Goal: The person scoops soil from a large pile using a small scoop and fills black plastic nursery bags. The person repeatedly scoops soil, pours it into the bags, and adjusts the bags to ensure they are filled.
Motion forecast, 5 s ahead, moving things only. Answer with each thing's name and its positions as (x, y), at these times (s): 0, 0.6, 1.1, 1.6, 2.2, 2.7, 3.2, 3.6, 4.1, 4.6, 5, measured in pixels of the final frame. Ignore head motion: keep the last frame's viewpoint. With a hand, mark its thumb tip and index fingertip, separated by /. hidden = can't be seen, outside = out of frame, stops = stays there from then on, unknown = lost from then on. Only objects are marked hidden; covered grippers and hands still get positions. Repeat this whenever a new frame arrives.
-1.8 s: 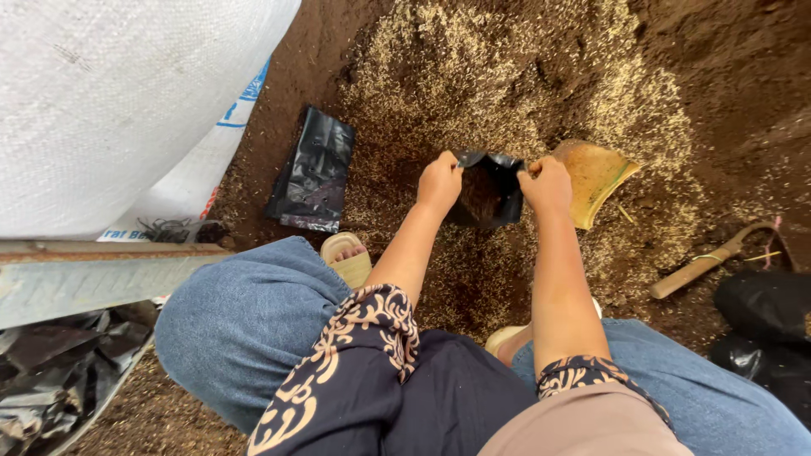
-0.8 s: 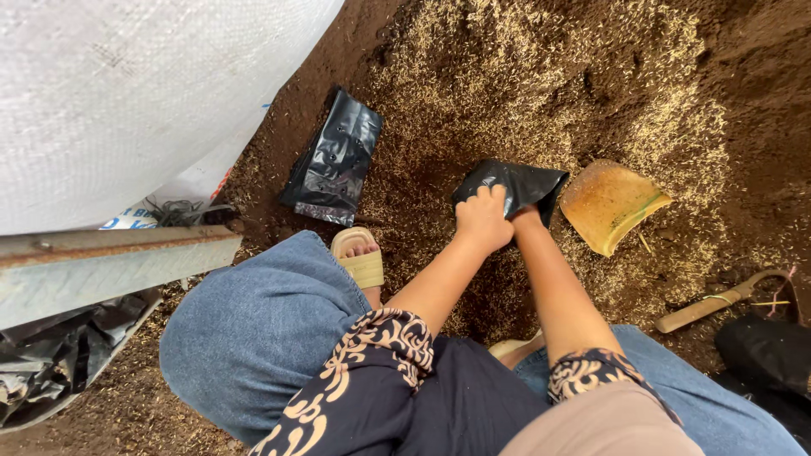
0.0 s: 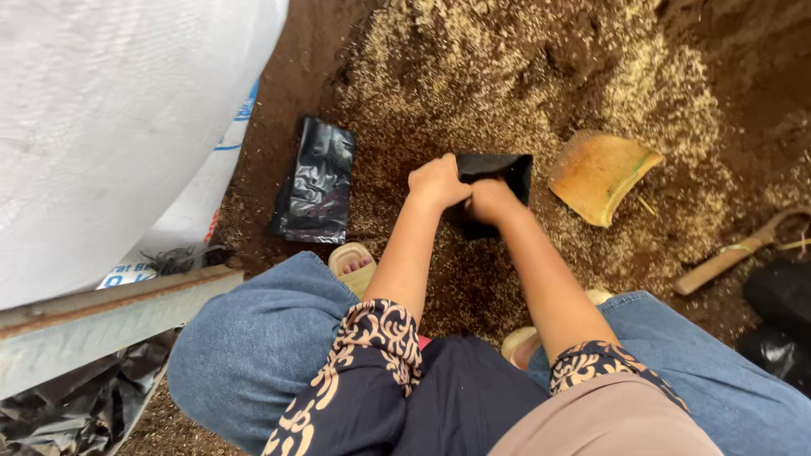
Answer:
open black plastic nursery bag: (490, 190) (479, 194) (460, 167) (460, 168) (459, 199) (466, 198) (461, 186) (456, 182) (447, 182) stops
left hand: (464, 191)/(451, 176) (452, 183)/(446, 189) (442, 165)/(410, 152) (454, 129)/(457, 126) (464, 224)/(470, 223) (456, 186)/(457, 187) (444, 167)/(418, 152) (421, 195)/(414, 201) (430, 156)/(424, 138) (480, 113)/(481, 98) (441, 178)/(434, 138)
right hand: (470, 197)/(464, 183) (513, 188)/(509, 186) (484, 153)/(521, 133) (454, 168)/(452, 153) (444, 230)/(447, 214) (439, 203)/(445, 190) (449, 186)/(450, 174) (480, 179)/(500, 163) (587, 187)/(584, 189) (486, 246)/(478, 220) (499, 158)/(513, 136)

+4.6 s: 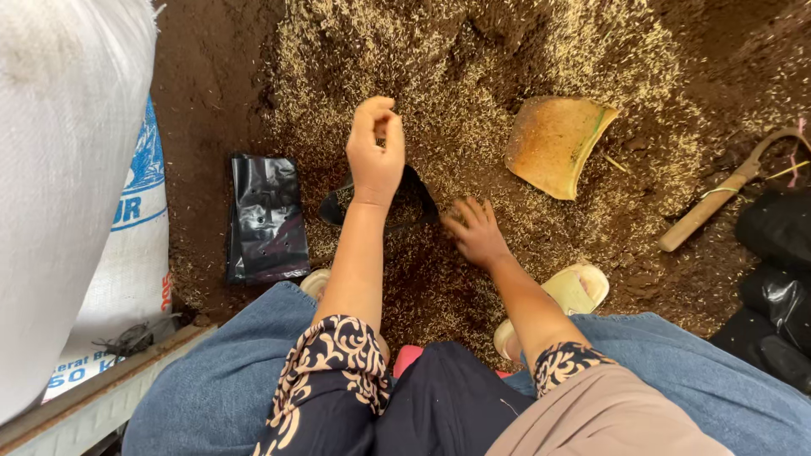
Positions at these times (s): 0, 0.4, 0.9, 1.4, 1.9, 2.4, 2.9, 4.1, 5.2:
open black plastic nursery bag: (395, 203) (395, 203) (395, 203) (395, 203) (391, 194) (382, 197) (382, 197) (386, 188) (389, 184)
yellow plastic scoop: (558, 144) (558, 144) (547, 140) (522, 88) (526, 136) (541, 169) (540, 162) (463, 197) (380, 223)
left hand: (397, 121)/(393, 105) (383, 193)/(367, 150) (371, 179)/(348, 142) (362, 190)/(324, 150) (364, 224)/(356, 205) (487, 224)/(474, 201) (475, 169)/(445, 152) (340, 169)/(340, 165) (363, 218)/(320, 178)
right hand: (459, 239)/(444, 214) (450, 146)/(459, 119) (570, 134)/(609, 124) (519, 110)/(529, 44) (531, 151)/(540, 106) (559, 170)/(592, 137) (560, 169)/(586, 138) (496, 145)/(507, 154) (390, 160)/(442, 101)

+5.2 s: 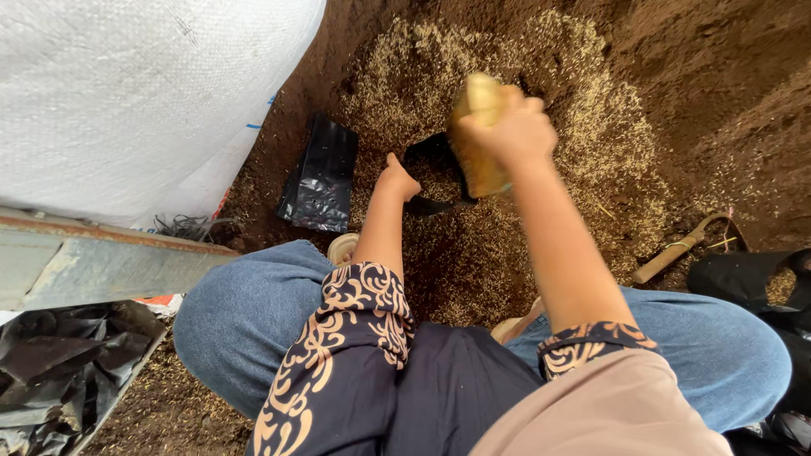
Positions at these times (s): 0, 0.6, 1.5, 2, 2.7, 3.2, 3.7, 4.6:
open black plastic nursery bag: (433, 175) (432, 175) (429, 174) (382, 173) (346, 82) (382, 102) (430, 161) (459, 139)
yellow plastic scoop: (480, 137) (522, 205) (446, 97) (387, 135) (385, 171) (469, 158) (508, 176) (572, 119)
flat folded maroon-black nursery bag: (322, 175) (322, 175) (322, 175) (322, 175) (322, 175) (346, 184) (363, 165) (363, 165)
left hand: (410, 190)/(384, 153) (415, 173)/(380, 141) (385, 188)/(381, 200) (355, 192)/(350, 203) (314, 106)/(325, 121) (358, 125)/(362, 140) (396, 197)/(382, 213) (503, 199)/(492, 196)
right hand: (472, 125)/(514, 100) (537, 197)/(556, 193) (450, 119)/(459, 72) (397, 144)/(373, 125) (398, 180)/(375, 169) (477, 174)/(453, 151) (521, 184)/(508, 155) (564, 141)/(595, 105)

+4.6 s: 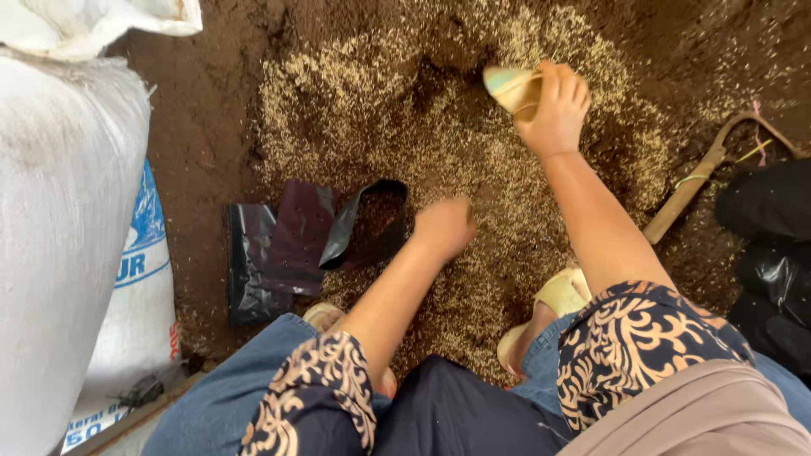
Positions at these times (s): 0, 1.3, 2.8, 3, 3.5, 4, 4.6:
open black plastic nursery bag: (367, 227) (367, 227) (367, 227) (367, 227) (367, 227) (367, 227) (356, 242)
yellow plastic scoop: (520, 91) (554, 107) (558, 138) (560, 164) (493, 198) (482, 172) (427, 188)
left hand: (466, 229)/(455, 225) (459, 256)/(424, 224) (454, 225)/(420, 213) (452, 220)/(419, 209) (471, 198)/(446, 194) (414, 193)/(412, 191) (361, 239)/(358, 227)
right hand: (521, 119)/(543, 65) (562, 127)/(544, 77) (582, 131)/(588, 96) (583, 146)/(590, 137) (509, 189)/(514, 175) (499, 157)/(502, 162) (437, 157)/(464, 167)

